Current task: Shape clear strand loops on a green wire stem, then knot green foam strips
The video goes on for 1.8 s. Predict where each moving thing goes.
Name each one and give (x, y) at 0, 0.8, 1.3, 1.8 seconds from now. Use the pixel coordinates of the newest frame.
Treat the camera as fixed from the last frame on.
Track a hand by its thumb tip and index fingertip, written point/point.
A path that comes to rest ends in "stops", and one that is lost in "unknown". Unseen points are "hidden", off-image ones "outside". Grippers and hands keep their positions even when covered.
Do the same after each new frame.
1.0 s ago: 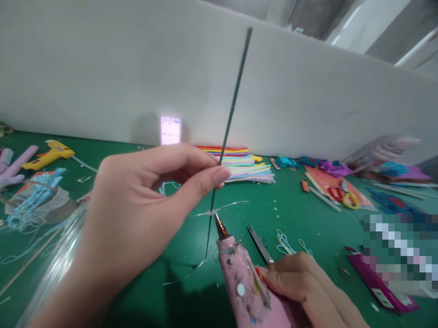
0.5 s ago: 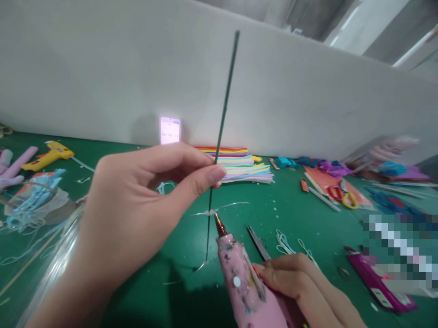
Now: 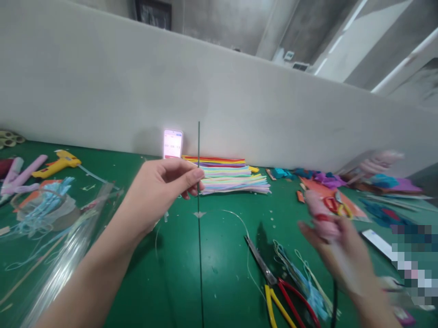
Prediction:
green wire stem with clear strand loops: (199, 202) (218, 195) (240, 210) (261, 223)
pink hot glue gun: (323, 219) (278, 230) stops
left hand: (207, 171)/(205, 181) (218, 179)/(217, 189) (228, 196)/(227, 201) (225, 195)/(227, 196)
right hand: (294, 222)/(306, 221) (245, 227)/(240, 223) (233, 197)/(223, 186) (222, 206)/(220, 195)

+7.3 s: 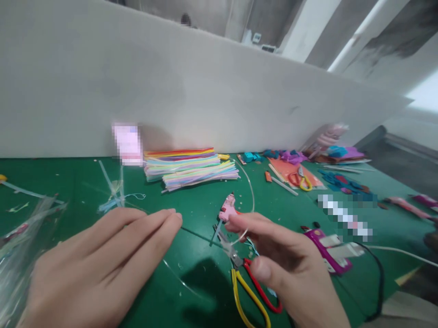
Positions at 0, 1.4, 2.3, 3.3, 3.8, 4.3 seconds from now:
green wire stem with clear strand loops: (198, 236) (198, 241) (205, 257) (207, 254) (199, 233) (197, 239)
left hand: (148, 249)/(184, 223) (121, 270)/(177, 234) (134, 267)/(185, 241) (158, 242)/(181, 233) (151, 235)/(177, 228) (151, 241)/(175, 226)
right hand: (242, 259)/(235, 223) (254, 239)/(256, 216) (268, 224)/(247, 221) (243, 214)/(239, 221) (291, 206)/(304, 230) (246, 246)/(227, 245)

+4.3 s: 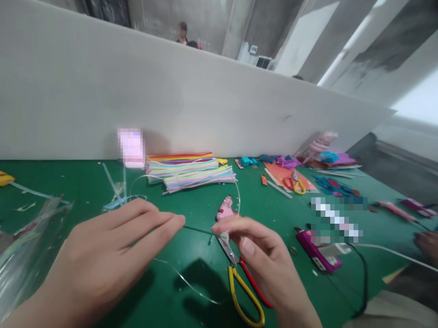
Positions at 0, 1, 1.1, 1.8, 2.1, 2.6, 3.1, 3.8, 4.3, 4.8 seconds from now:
green wire stem with clear strand loops: (198, 230) (199, 225) (197, 223) (147, 195) (142, 187) (149, 204) (142, 197) (177, 180) (179, 178) (181, 174)
left hand: (161, 229)/(179, 219) (160, 224)/(179, 220) (158, 222)/(178, 217) (148, 189)/(150, 185) (140, 172)/(140, 171) (150, 188)/(154, 189) (142, 181)/(147, 180) (113, 254)/(162, 236) (173, 252)/(169, 237) (156, 250)/(156, 259)
right hand: (240, 235)/(224, 234) (242, 209)/(245, 225) (254, 206)/(260, 220) (241, 220)/(237, 243) (223, 225)/(224, 252) (195, 256)/(196, 275) (176, 274)/(178, 276) (165, 266)/(159, 270) stops

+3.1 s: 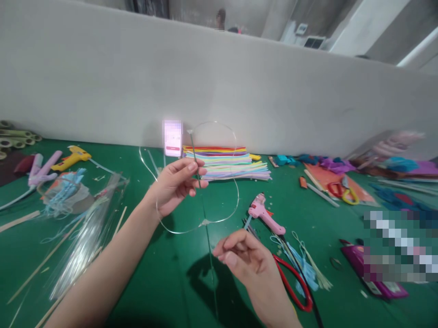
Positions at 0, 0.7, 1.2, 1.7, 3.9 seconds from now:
green wire stem with clear strand loops: (198, 178) (228, 167) (232, 165) (233, 161) (207, 167)
left hand: (203, 163)/(201, 164) (182, 219)/(211, 215) (226, 229)/(221, 216) (209, 225)/(209, 232) (202, 245)/(202, 250)
right hand: (225, 249)/(224, 252) (219, 239)/(211, 242) (222, 240)/(212, 244) (221, 240)/(213, 243) (188, 281)/(181, 276)

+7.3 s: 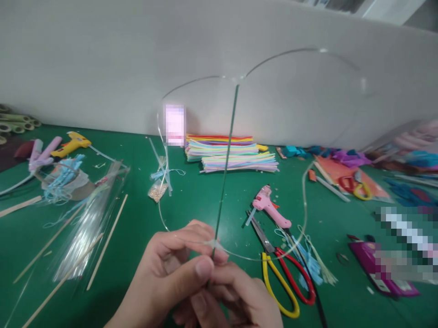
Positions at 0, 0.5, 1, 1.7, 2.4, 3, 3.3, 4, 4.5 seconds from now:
green wire stem with clear strand loops: (227, 164) (220, 146) (202, 141) (215, 135) (207, 144) (176, 134) (176, 131) (156, 134) (187, 142)
left hand: (214, 259)/(219, 255) (208, 245)/(202, 253) (211, 246)/(210, 258) (218, 246)/(223, 244) (215, 243)/(212, 247) (208, 234)/(202, 256) (208, 236)/(203, 258) (205, 234)/(201, 249) (198, 237)/(204, 243)

